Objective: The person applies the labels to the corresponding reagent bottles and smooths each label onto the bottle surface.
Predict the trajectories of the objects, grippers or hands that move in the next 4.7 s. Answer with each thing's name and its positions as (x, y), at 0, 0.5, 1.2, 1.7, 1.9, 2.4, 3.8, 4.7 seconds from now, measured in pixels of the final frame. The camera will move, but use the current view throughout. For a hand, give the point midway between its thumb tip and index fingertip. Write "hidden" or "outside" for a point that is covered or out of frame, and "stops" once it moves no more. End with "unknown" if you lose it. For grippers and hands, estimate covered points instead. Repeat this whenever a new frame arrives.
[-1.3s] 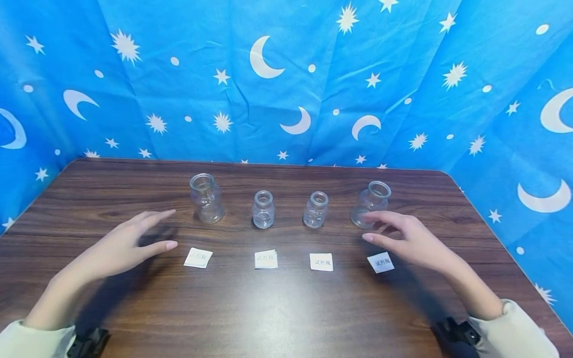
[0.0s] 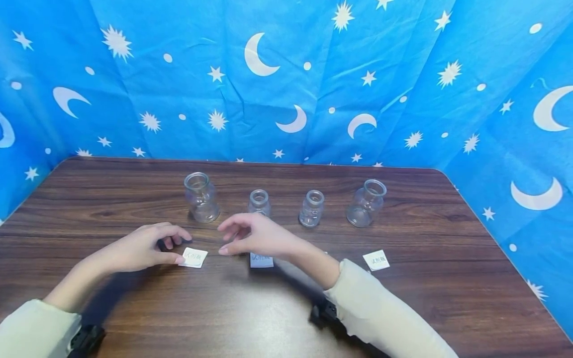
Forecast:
white handwritten sticker label: (193, 258) (193, 258) (193, 257) (194, 256) (194, 256) (192, 258) (225, 239) (248, 235)
left hand: (193, 249) (194, 251) (194, 255) (194, 257) (194, 256) (191, 254) (219, 233) (244, 227)
right hand: (225, 241) (204, 250) (199, 255) (197, 259) (197, 260) (201, 257) (241, 233) (267, 233)

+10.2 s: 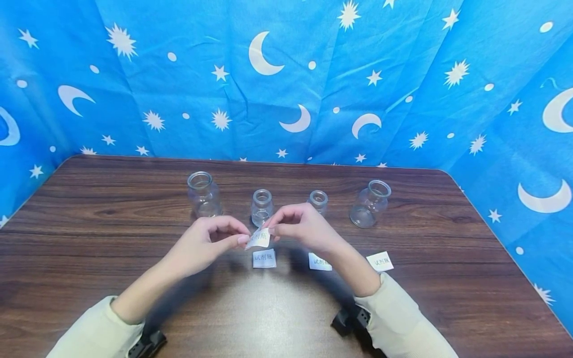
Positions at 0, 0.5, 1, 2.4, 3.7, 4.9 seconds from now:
blank white label backing paper: hidden hidden hidden hidden (216, 240) (210, 255)
left hand: (252, 237) (253, 239) (252, 237) (247, 233) (211, 241) (247, 235)

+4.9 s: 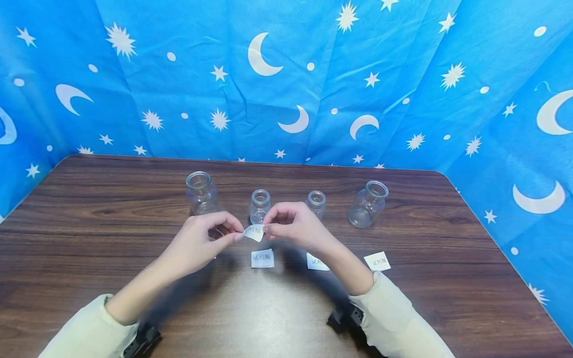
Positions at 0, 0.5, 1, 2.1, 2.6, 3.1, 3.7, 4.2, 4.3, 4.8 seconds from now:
white handwritten sticker label: (254, 233) (253, 232) (247, 226) (220, 221) (206, 220) (205, 217) (204, 214) stops
left hand: (245, 234) (245, 233) (242, 229) (215, 218) (200, 217) (199, 215) (197, 213) stops
right hand: (268, 229) (267, 228) (263, 226) (236, 220) (221, 219) (219, 216) (219, 213) stops

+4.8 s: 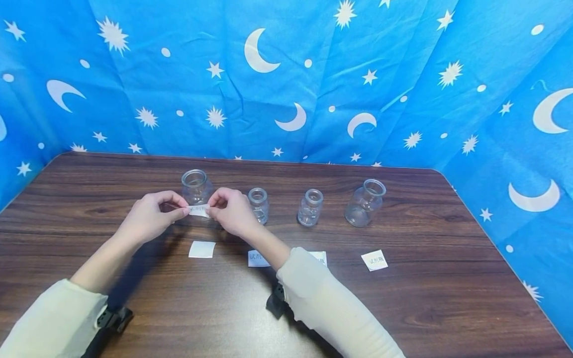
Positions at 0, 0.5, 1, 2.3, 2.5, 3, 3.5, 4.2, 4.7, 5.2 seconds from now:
left hand: (192, 209) (192, 208) (191, 207) (191, 197) (191, 197) (192, 197) (193, 199) stops

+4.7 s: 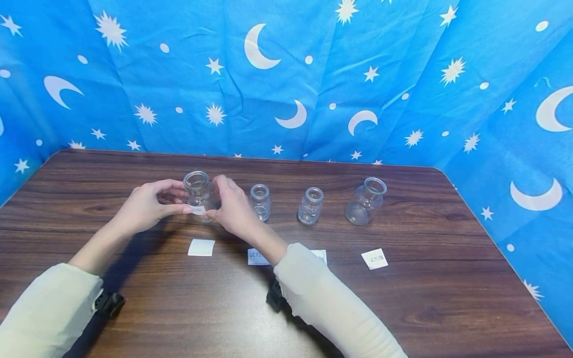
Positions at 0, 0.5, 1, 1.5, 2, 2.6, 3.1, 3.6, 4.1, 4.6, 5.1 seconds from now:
left hand: (194, 198) (196, 199) (194, 199) (195, 201) (195, 200) (196, 202) (194, 200) (192, 201) (201, 228) (247, 245) (261, 257)
right hand: (212, 200) (213, 201) (213, 201) (214, 196) (213, 196) (214, 196) (214, 196) (217, 193) (239, 234) (269, 252) (271, 256)

